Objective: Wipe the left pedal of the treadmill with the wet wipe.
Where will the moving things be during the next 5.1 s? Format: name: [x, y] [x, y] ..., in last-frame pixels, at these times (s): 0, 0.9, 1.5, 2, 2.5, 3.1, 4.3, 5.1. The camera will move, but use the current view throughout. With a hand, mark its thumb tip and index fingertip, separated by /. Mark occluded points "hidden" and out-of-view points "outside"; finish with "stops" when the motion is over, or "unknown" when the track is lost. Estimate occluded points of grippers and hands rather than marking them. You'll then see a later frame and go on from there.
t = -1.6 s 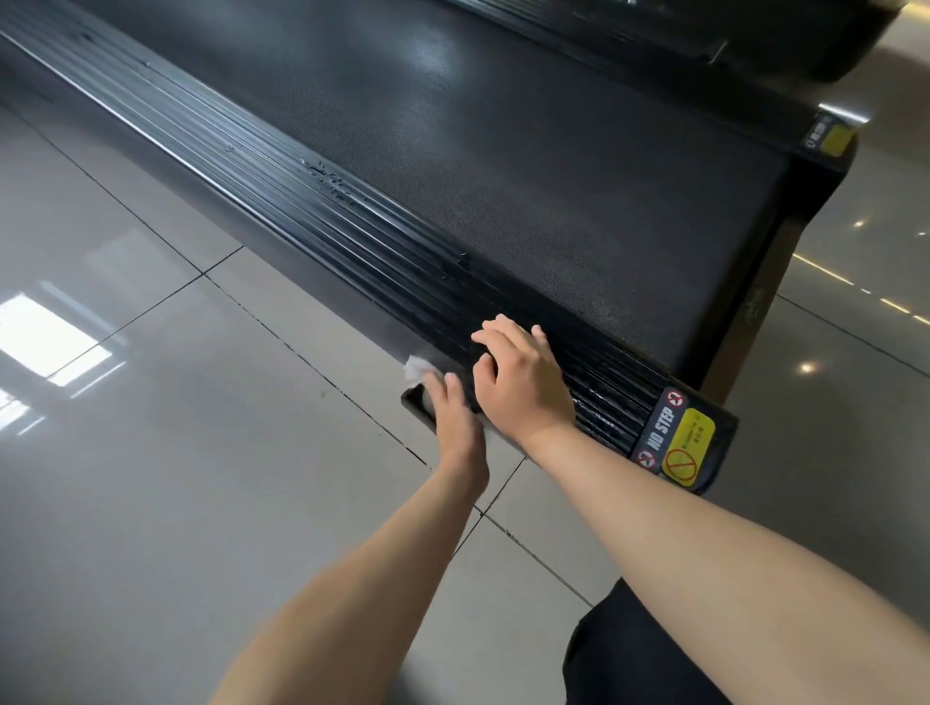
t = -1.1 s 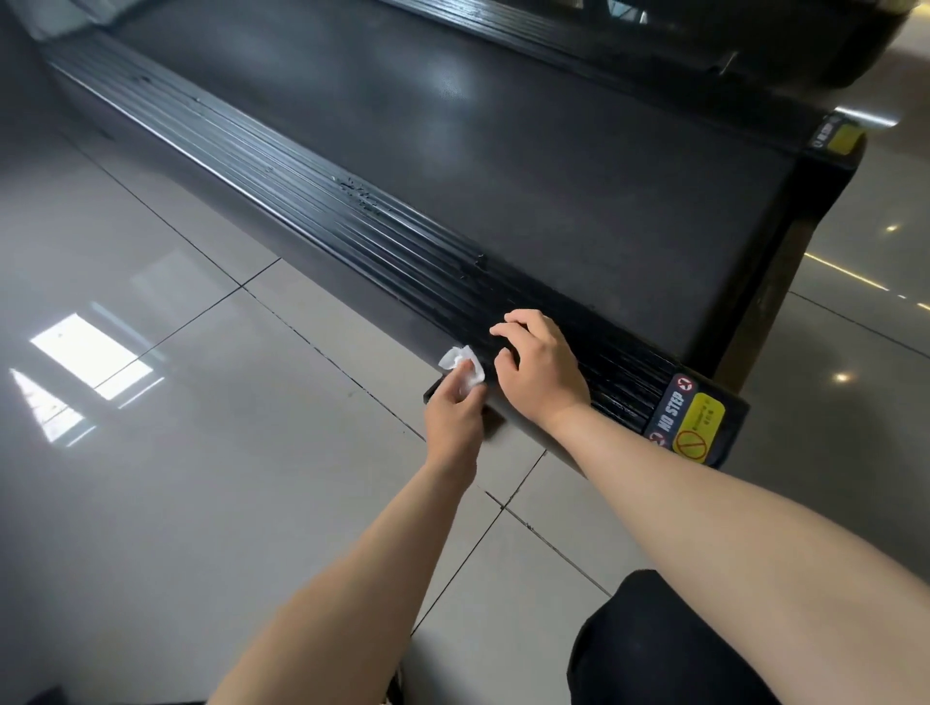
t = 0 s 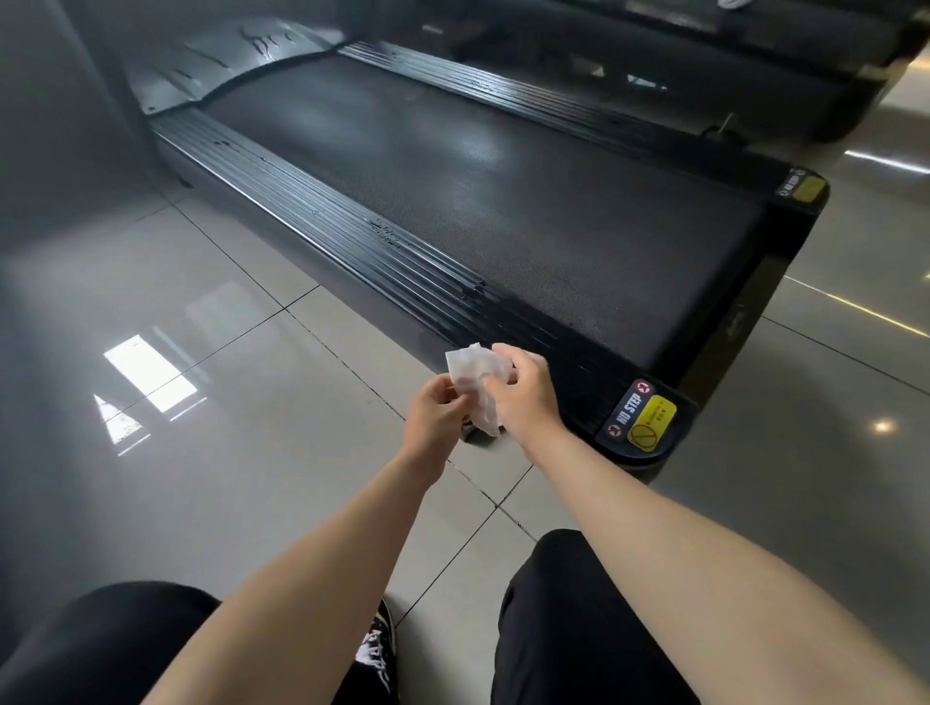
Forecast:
white wet wipe: [480, 378] [506, 344] [486, 285] [524, 295] [489, 293] [479, 304] [543, 339] [526, 343]
left hand: [475, 399]/[478, 387] [454, 354]/[473, 335] [444, 311]/[441, 286] [444, 310]/[440, 285] [443, 310]/[429, 283] [443, 312]/[429, 285] [505, 332]/[505, 308] [475, 322]/[474, 294]
right hand: [490, 375]/[493, 348] [524, 358]/[516, 346] [469, 291]/[473, 298] [501, 303]/[510, 302] [489, 312]/[475, 297] [474, 329]/[464, 297] [518, 368]/[526, 336] [501, 364]/[513, 347]

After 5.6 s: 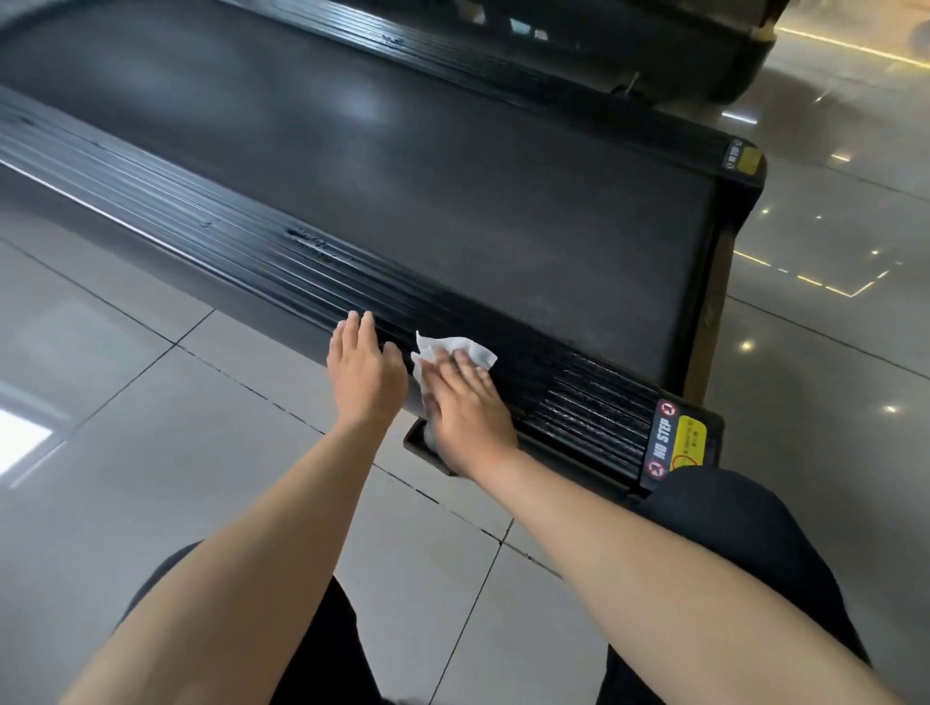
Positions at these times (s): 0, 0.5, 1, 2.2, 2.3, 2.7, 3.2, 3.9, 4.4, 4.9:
white wet wipe: [450, 358] [456, 300] [384, 306] [388, 356] [388, 356] [401, 359] [421, 419] [384, 388] [384, 403] [335, 361]
left hand: [380, 342]/[359, 312] [353, 335]/[340, 303] [347, 328]/[344, 309] [353, 368]/[361, 363] [367, 379]/[374, 369] [391, 372]/[382, 361] [429, 410]/[445, 426] [380, 377]/[420, 387] [382, 395]/[428, 401] [330, 357]/[357, 353]
right hand: [430, 392]/[424, 361] [442, 324]/[437, 301] [385, 339]/[362, 319] [399, 388]/[377, 374] [407, 386]/[383, 369] [437, 353]/[414, 332] [446, 354]/[421, 340] [425, 354]/[408, 342] [394, 336]/[379, 325] [393, 336]/[380, 326]

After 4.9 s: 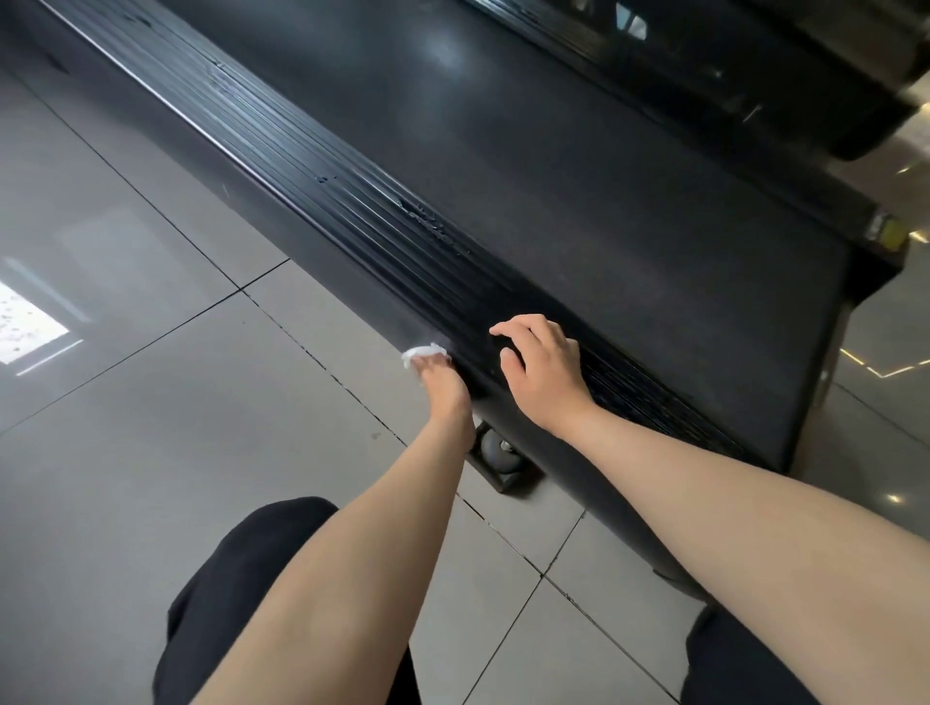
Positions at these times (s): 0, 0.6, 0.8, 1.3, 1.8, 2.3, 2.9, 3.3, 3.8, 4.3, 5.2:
white wet wipe: [426, 355] [395, 335] [416, 370] [427, 290] [471, 296] [518, 291] [514, 275] [457, 239] [523, 264] [414, 242] [419, 207]
left hand: [424, 351]/[446, 350] [395, 321]/[413, 331] [416, 365]/[464, 385] [444, 295]/[420, 269] [481, 308]/[463, 275] [540, 314]/[532, 279] [526, 294]/[519, 271] [466, 245]/[450, 224] [548, 292]/[542, 273] [429, 253]/[403, 228] [431, 218]/[415, 198]
right hand: [509, 349]/[493, 334] [467, 327]/[451, 320] [469, 322]/[455, 320] [512, 312]/[499, 280] [527, 310]/[503, 287] [556, 270]/[535, 258] [554, 274]/[538, 260] [543, 292]/[523, 278] [555, 279]/[545, 261] [506, 288]/[495, 273] [491, 255]/[472, 234]

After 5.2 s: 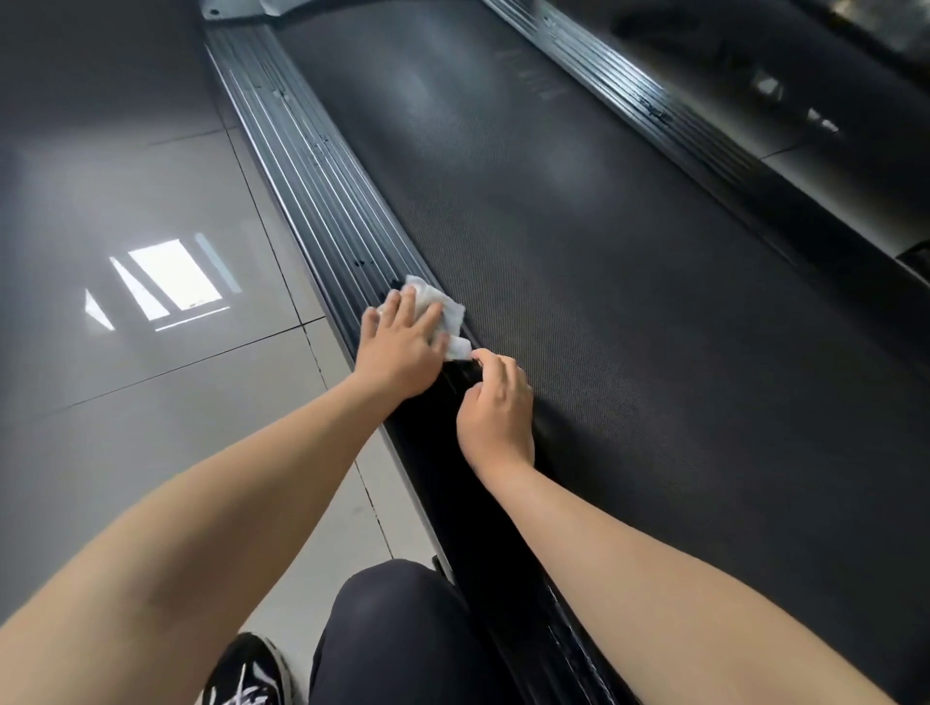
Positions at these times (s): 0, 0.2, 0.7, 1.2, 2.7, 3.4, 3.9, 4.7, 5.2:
white wet wipe: [436, 313] [476, 334] [383, 305] [399, 352] [362, 409] [342, 370] [348, 372] [342, 321] [336, 352]
left hand: [442, 328]/[438, 300] [482, 362]/[489, 339] [387, 321]/[374, 288] [406, 370]/[388, 333] [372, 413]/[386, 406] [341, 362]/[346, 353] [341, 367]/[378, 377] [349, 342]/[351, 317] [345, 352]/[367, 350]
right hand: [485, 388]/[478, 356] [491, 384]/[487, 356] [482, 390]/[470, 361] [457, 392]/[445, 372] [380, 360]/[372, 324] [369, 352]/[371, 326] [365, 347]/[371, 322] [376, 339]/[382, 322] [387, 349]/[381, 319]

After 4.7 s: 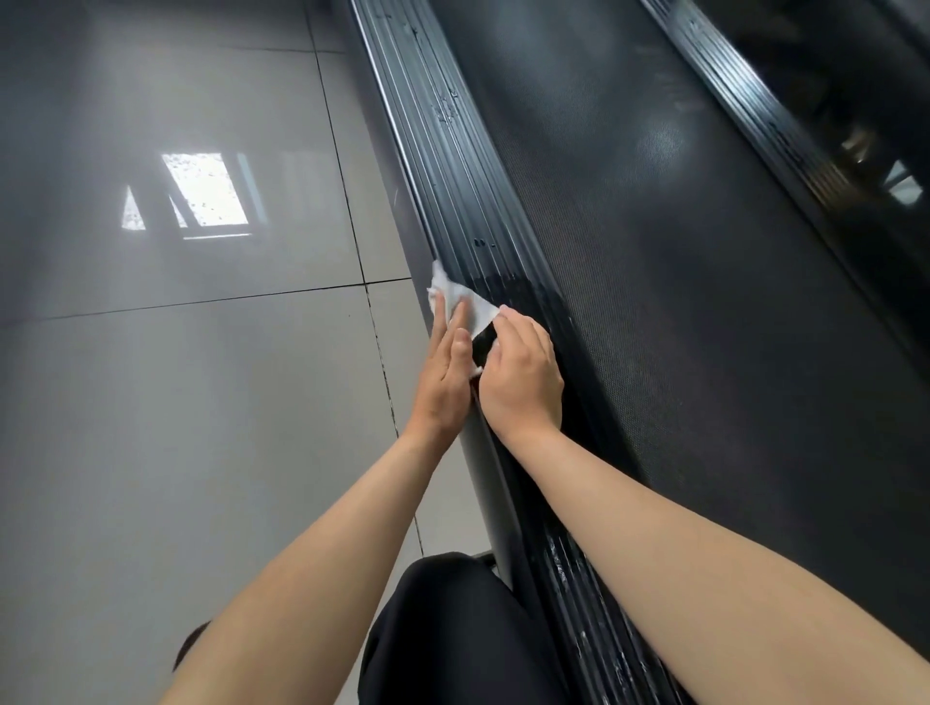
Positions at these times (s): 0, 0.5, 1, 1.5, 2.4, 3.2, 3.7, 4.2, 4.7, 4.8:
white wet wipe: [459, 305] [437, 335] [472, 314] [471, 293] [500, 233] [538, 269] [525, 247] [510, 236] [538, 271] [482, 249]
left hand: [465, 331]/[465, 302] [448, 337]/[468, 341] [477, 360]/[496, 339] [478, 333]/[489, 307] [471, 242]/[514, 228] [444, 258]/[467, 228] [445, 254]/[458, 213] stops
right hand: [500, 337]/[497, 316] [500, 348]/[496, 312] [512, 343]/[514, 312] [518, 344]/[518, 310] [483, 291]/[525, 274] [552, 283]/[563, 255] [510, 271]/[510, 260] [501, 268]/[495, 250] [507, 282]/[520, 280] [467, 273]/[465, 265]

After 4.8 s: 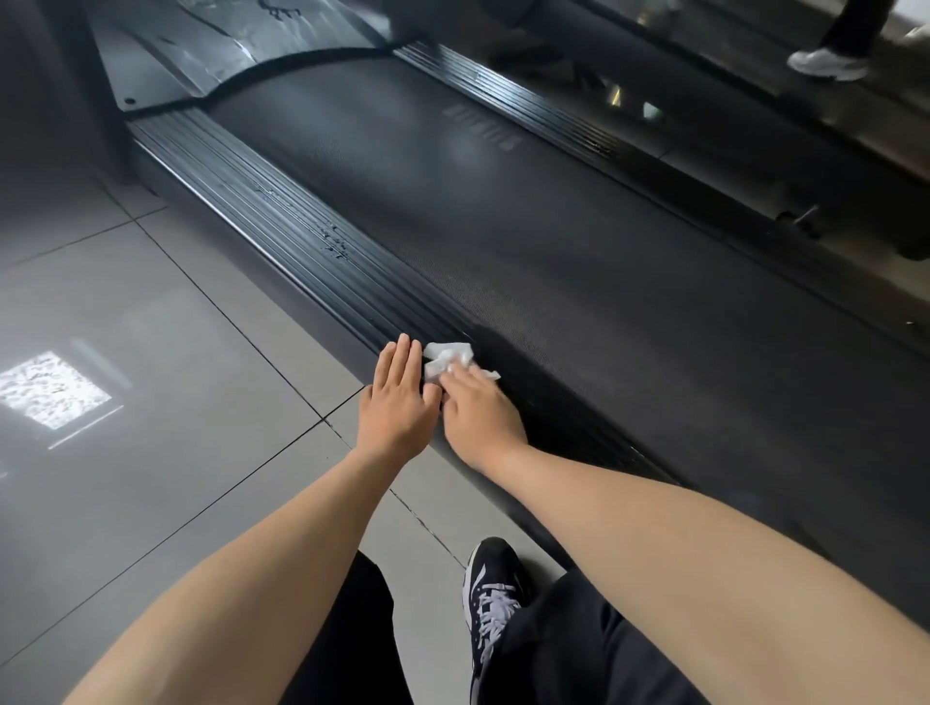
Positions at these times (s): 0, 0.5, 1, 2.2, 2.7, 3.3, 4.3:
white wet wipe: [452, 359] [467, 324] [479, 315] [439, 320] [397, 367] [403, 384] [385, 421]
left hand: [425, 377]/[411, 338] [422, 375]/[391, 332] [411, 368]/[383, 329] [413, 376]/[379, 327] [389, 366]/[382, 349] [388, 392]/[398, 386] [392, 413]/[402, 426]
right hand: [454, 387]/[442, 377] [465, 354]/[459, 348] [472, 339]/[470, 333] [444, 347]/[433, 339] [416, 379]/[407, 385] [412, 359]/[404, 351] [415, 354]/[401, 344]

